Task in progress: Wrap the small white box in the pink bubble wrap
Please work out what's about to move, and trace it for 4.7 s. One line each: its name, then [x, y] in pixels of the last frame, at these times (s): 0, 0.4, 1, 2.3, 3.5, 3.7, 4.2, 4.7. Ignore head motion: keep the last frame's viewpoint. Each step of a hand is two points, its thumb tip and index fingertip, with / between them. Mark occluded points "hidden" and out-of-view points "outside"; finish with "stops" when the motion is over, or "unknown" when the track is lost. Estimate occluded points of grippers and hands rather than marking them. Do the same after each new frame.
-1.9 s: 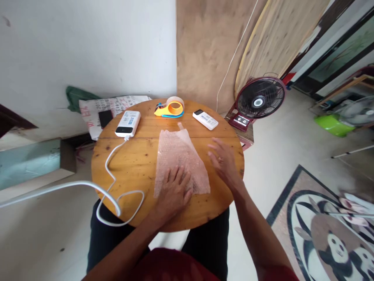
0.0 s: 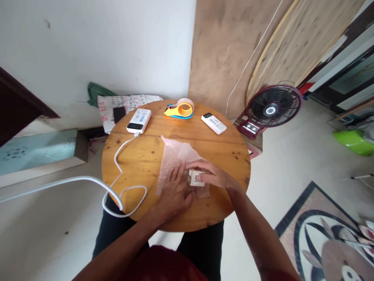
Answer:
small white box: [196, 178] [195, 164] [190, 164] [188, 167] [192, 172] stops
pink bubble wrap sheet: [182, 166] [183, 165] [183, 163] [183, 164] [189, 161] stops
left hand: [192, 192]/[194, 177] [191, 192]/[196, 174] [185, 200]/[186, 185] [177, 191]/[180, 192] [188, 168]/[184, 172] [187, 168]/[186, 166] stops
right hand: [195, 178]/[186, 168] [194, 167]/[191, 152] [194, 171]/[190, 161] [192, 173]/[188, 159] [198, 170]/[200, 172] [199, 167]/[201, 171] [200, 167]/[202, 169] [195, 176]/[189, 170]

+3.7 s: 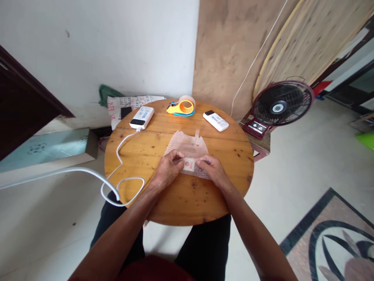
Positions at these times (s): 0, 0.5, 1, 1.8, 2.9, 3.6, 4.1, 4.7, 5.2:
pink bubble wrap sheet: [187, 155] [188, 154] [185, 153] [185, 154] [186, 153] [192, 153] [192, 154] [194, 159] [194, 158]
left hand: [185, 162]/[184, 160] [185, 161]/[185, 159] [186, 160]/[186, 159] [172, 161]/[161, 150] [173, 160]/[169, 163] [187, 161]/[185, 166] [182, 171]/[190, 168] [184, 172]/[192, 169] [185, 174]/[191, 173]
right hand: [197, 161]/[200, 166] [198, 162]/[201, 164] [193, 170]/[186, 164] [191, 170]/[185, 165] [191, 171]/[185, 165] [191, 171]/[185, 165] [196, 169]/[190, 166] [207, 164]/[207, 155] [203, 168]/[199, 163]

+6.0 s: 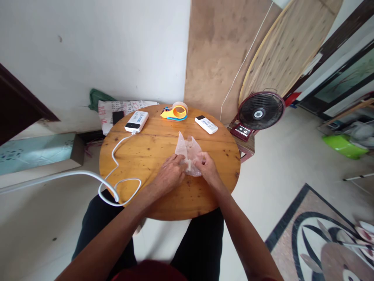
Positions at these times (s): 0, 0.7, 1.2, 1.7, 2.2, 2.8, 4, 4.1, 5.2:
pink bubble wrap sheet: [189, 156] [183, 154] [183, 153] [183, 152] [184, 153] [185, 155] [183, 151] [184, 151] [183, 154]
left hand: [181, 170]/[187, 169] [178, 170]/[185, 165] [187, 163]/[183, 166] [183, 165]/[183, 166] [183, 166]/[183, 167] [184, 166]/[188, 162] [183, 166]/[191, 160] [183, 166]/[191, 159] [181, 162]/[179, 156]
right hand: [195, 162]/[196, 156] [191, 160]/[193, 145] [192, 164]/[188, 145] [191, 151]/[183, 147] [193, 142]/[188, 140] [189, 147]/[184, 137] [187, 139]/[190, 141] [188, 138]/[191, 139] [186, 150]/[189, 150]

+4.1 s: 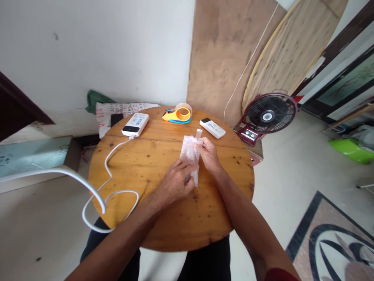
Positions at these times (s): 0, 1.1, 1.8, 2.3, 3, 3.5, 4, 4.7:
small white box: [191, 177] [187, 172] [187, 178] [186, 183] [188, 182] [186, 184] stops
pink bubble wrap sheet: [190, 159] [189, 164] [187, 177] [186, 182] [187, 178] [186, 181] stops
left hand: [189, 178]/[199, 169] [187, 173]/[184, 165] [183, 175]/[184, 172] [181, 182]/[185, 170] [189, 176]/[189, 168] [189, 180]/[190, 170] stops
right hand: [194, 144]/[197, 145] [194, 159]/[196, 158] [194, 183]/[192, 186] [192, 191]/[185, 192] [191, 179]/[192, 169] [185, 185]/[188, 163] [187, 183]/[192, 162] [193, 181]/[188, 171]

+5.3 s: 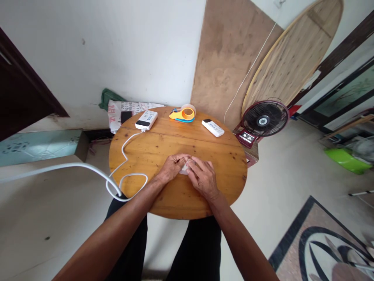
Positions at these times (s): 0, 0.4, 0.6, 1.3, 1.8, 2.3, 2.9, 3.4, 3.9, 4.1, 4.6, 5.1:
left hand: [190, 158]/[193, 159] [189, 158]/[192, 160] [189, 159]/[192, 158] [188, 158]/[190, 157] [179, 154]/[179, 149] [187, 160]/[185, 152] [183, 156]/[180, 147] [186, 159]/[182, 148] [188, 162]/[187, 151] stops
right hand: [189, 169]/[187, 162] [188, 169]/[186, 165] [189, 169]/[186, 166] [189, 170]/[189, 163] [198, 166]/[197, 156] [188, 170]/[191, 155] [199, 163]/[195, 154] [198, 164]/[192, 160] [197, 165]/[192, 161] [195, 166]/[190, 162] [194, 164]/[195, 156] [192, 153]/[189, 155]

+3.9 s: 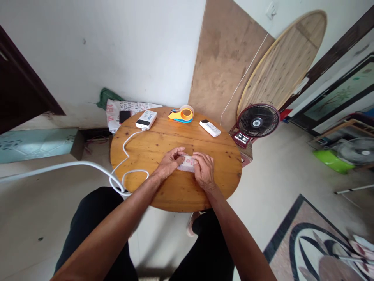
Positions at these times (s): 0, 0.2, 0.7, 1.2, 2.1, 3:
right hand: [196, 162]/[191, 158] [194, 163]/[190, 159] [193, 161]/[194, 153] [191, 151]/[189, 153] [190, 166]/[186, 162] [200, 161]/[197, 158]

